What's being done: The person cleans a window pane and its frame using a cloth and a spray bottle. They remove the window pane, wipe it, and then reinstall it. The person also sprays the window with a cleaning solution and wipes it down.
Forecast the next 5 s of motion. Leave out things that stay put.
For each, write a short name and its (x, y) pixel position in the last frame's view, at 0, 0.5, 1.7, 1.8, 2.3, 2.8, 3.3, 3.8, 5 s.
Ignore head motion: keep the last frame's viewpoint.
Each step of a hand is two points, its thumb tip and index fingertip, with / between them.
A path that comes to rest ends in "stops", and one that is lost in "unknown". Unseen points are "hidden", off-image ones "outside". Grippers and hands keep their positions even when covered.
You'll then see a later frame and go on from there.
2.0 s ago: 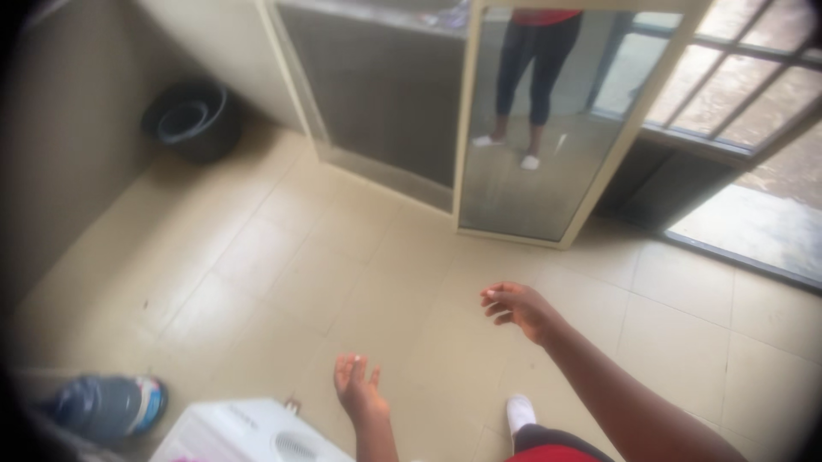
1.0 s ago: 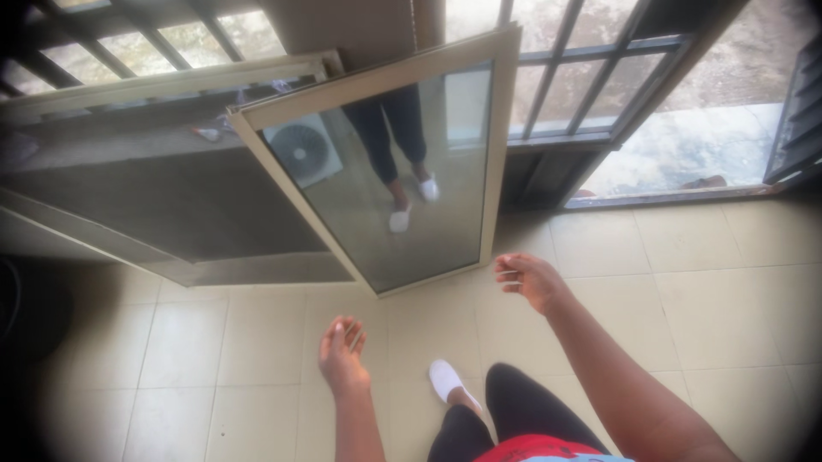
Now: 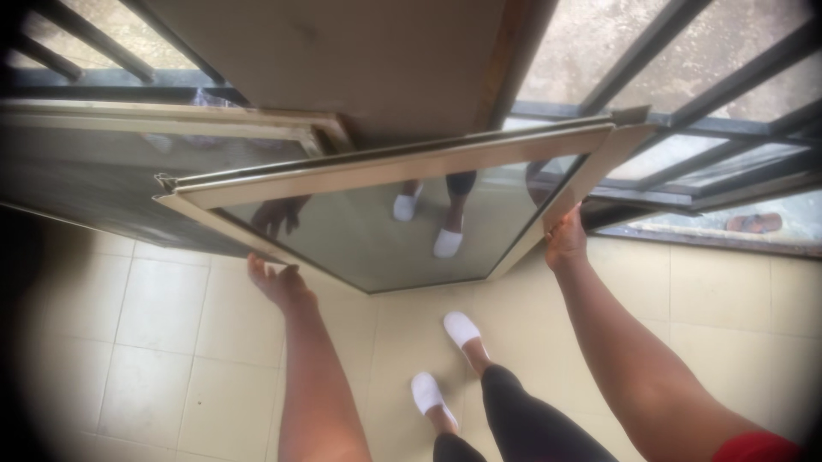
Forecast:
cream-framed glass window pane: (414, 216) (397, 243) (169, 378) (190, 378) (91, 422) (87, 442) (204, 375) (252, 340) outside
left hand: (293, 266)/(256, 253) (285, 282)/(261, 259) outside/(332, 456) outside outside outside/(392, 458) (409, 429)/(418, 424) (434, 358)/(436, 383) outside
right hand: (579, 199)/(553, 197) (556, 219)/(545, 210) (333, 120)/(340, 154) (323, 126)/(333, 158) (249, 187)/(240, 197) (228, 219)/(204, 229) (231, 219)/(246, 226) (231, 228)/(240, 235) outside

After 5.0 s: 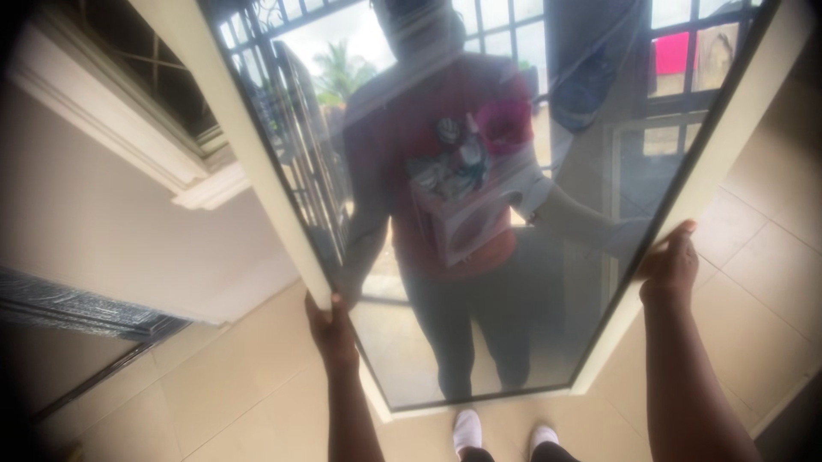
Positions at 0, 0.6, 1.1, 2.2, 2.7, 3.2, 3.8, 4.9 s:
cream-framed glass window pane: (478, 199) (475, 192) (483, 211) (472, 221) (468, 211) (472, 226) (468, 230) (387, 185)
left hand: (337, 296)/(314, 286) (330, 270)/(317, 263) (344, 247)/(330, 264) (337, 255)/(341, 268) (332, 258)/(336, 270) (336, 264)/(343, 280) (334, 269)/(344, 285) (274, 269)/(284, 273)
right hand: (693, 226)/(665, 233) (684, 212)/(650, 236) (666, 231)/(647, 243) (642, 277)/(624, 277) (634, 272)/(616, 271) (636, 280)/(616, 279) (624, 276)/(605, 279) (559, 241)/(552, 249)

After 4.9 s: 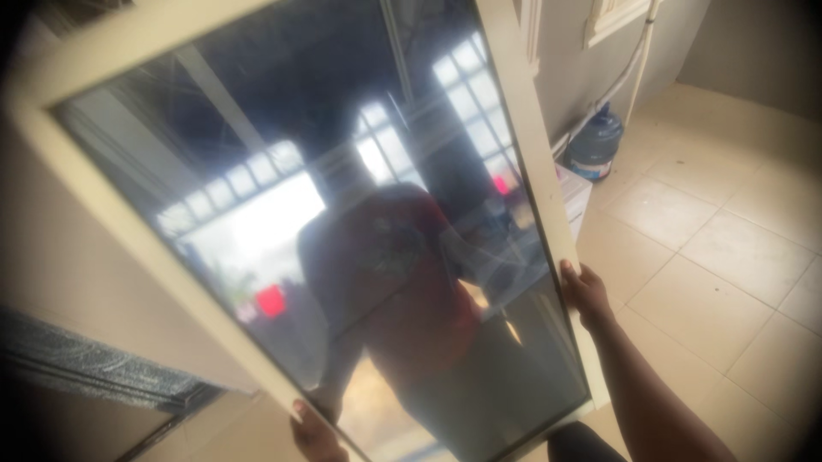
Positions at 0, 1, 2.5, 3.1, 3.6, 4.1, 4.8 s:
cream-framed glass window pane: (385, 263) (243, 140) (107, 14) outside (48, 19) (53, 4) (45, 0)
left hand: (296, 388)/(306, 388) outside/(25, 339) outside outside outside outside outside
right hand: (566, 263)/(561, 273) (503, 99)/(490, 130) (444, 51)/(439, 96) (411, 9)/(412, 58) (397, 18)/(401, 59) (385, 11)/(394, 53) (375, 5)/(392, 61)

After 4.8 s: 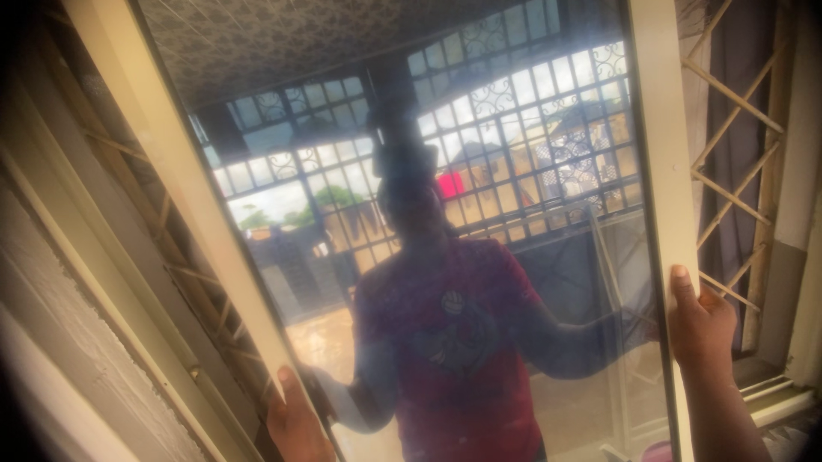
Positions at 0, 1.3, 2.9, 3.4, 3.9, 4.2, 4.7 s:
cream-framed glass window pane: (443, 218) (468, 275) (447, 323) (443, 318) (498, 308) (555, 283) (630, 255)
left hand: (283, 373)/(304, 370) (260, 352)/(266, 359) (283, 357)/(274, 406) (283, 363)/(270, 390) unknown
right hand: (679, 269)/(678, 315) (696, 263)/(698, 301) unknown

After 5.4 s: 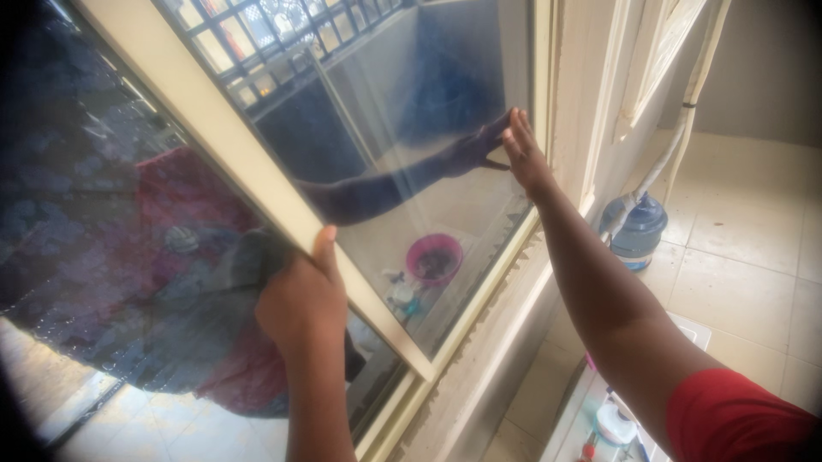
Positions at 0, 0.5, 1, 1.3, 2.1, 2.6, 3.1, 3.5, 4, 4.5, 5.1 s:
cream-framed glass window pane: (398, 122) (396, 127) (200, 349) stops
cream-framed sliding window pane: (141, 257) (141, 257) (70, 339) (99, 357) (64, 395) (19, 364) stops
wet patterned cloth: (633, 365) (633, 365) (633, 365) (633, 365) (633, 365) (633, 365) (633, 365) (633, 365) (633, 365) (633, 365) (680, 305)
left hand: (326, 230)/(322, 284) (340, 218)/(333, 268) (53, 430)/outside outside outside outside outside outside (460, 412)/(397, 373) (640, 353)/(611, 339) (718, 338)/(709, 336)
right hand: (507, 131)/(516, 108) (511, 121)/(515, 100) (452, 181)/(465, 153) (342, 262)/(347, 207) (294, 294)/(298, 228) (310, 299)/(302, 227) (335, 252)/(334, 202) (401, 236)/(411, 177) (709, 247)/(731, 202) (753, 313)/(751, 290) (677, 336)/(668, 335)

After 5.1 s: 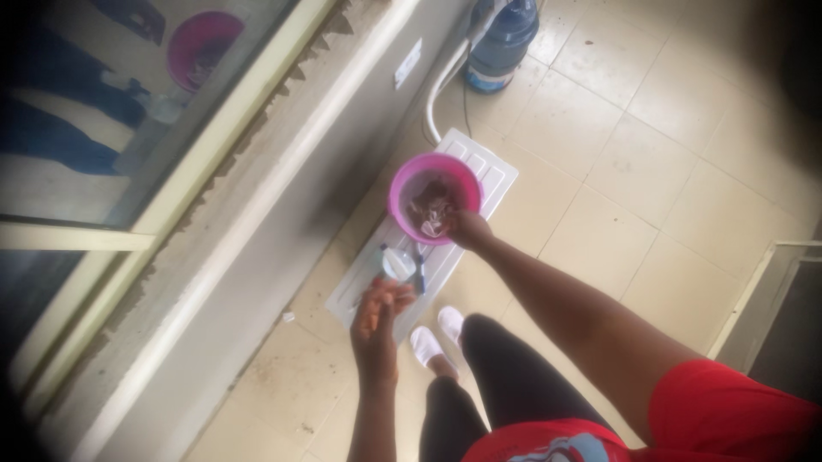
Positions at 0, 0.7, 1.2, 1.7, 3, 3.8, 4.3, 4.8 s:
wet patterned cloth: (435, 214) (437, 178) (425, 172) (423, 184) (416, 179) (426, 185) (425, 187) (423, 195)
left hand: (389, 296)/(396, 284) (450, 238)/(457, 235) (436, 208)/(444, 207) (420, 191)/(427, 190) (418, 194)/(409, 194) (421, 188)/(426, 188) (413, 191)/(428, 194) (427, 195)/(421, 212)
right hand: (448, 232)/(442, 229) (450, 160)/(448, 161) (433, 174)/(428, 172) (426, 191)/(419, 189) (428, 175)/(424, 167) (425, 187)/(416, 183) (420, 193)/(417, 184) (416, 200)/(420, 203)

